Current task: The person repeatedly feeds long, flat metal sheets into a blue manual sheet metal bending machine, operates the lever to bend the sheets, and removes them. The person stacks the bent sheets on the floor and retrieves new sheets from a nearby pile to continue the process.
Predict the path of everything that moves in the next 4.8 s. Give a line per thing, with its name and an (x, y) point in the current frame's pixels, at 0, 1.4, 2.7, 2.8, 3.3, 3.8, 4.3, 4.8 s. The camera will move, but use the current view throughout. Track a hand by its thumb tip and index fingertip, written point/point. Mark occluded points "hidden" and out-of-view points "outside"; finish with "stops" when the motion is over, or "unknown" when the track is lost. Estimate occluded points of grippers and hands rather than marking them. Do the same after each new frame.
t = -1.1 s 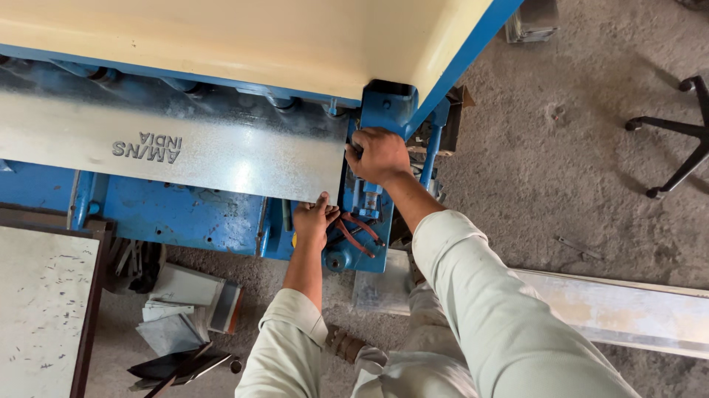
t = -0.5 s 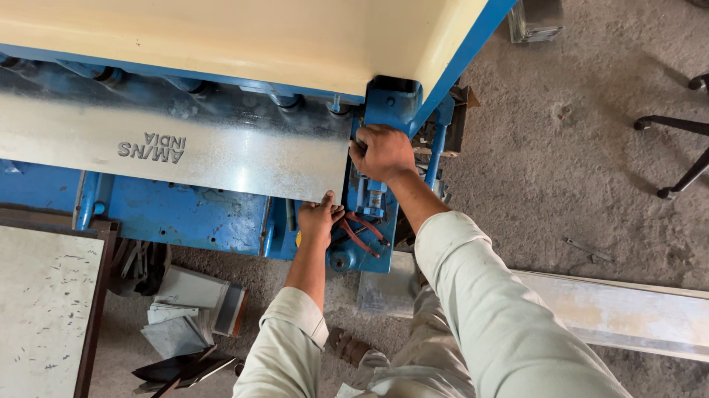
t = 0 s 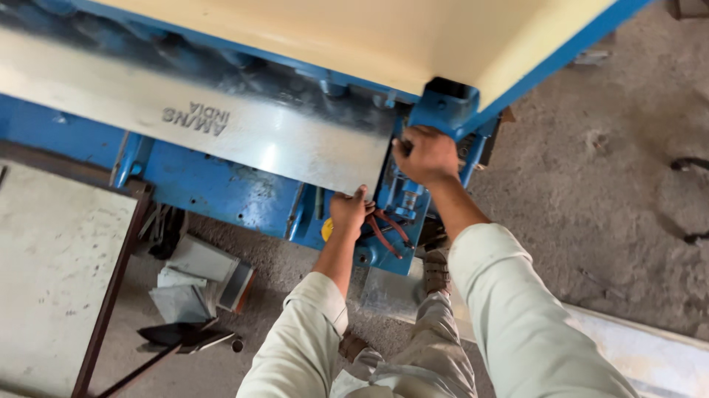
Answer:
long galvanized metal sheet stamped AM/NS INDIA: (194, 114) (218, 110) (214, 103) (212, 103) (220, 107) (223, 105) (246, 120) (272, 124)

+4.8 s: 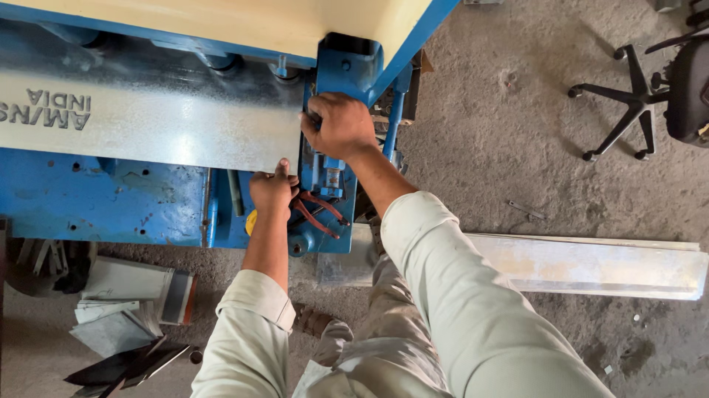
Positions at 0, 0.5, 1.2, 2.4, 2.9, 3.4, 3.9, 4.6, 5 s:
long galvanized metal sheet stamped AM/NS INDIA: (144, 114) (142, 112) (134, 115) (31, 237) (198, 323) (340, 326) (459, 335) (625, 344) (671, 330)
left hand: (286, 159)/(282, 174) (286, 158)/(282, 173) (284, 161)/(280, 172) (300, 330)/(305, 326) (466, 385)/(466, 383) outside outside outside outside
right hand: (304, 115)/(319, 121) (305, 115)/(320, 120) (303, 116)/(321, 123) (379, 268)/(371, 267) (465, 351)/(451, 339) (583, 374)/(569, 356) outside outside outside

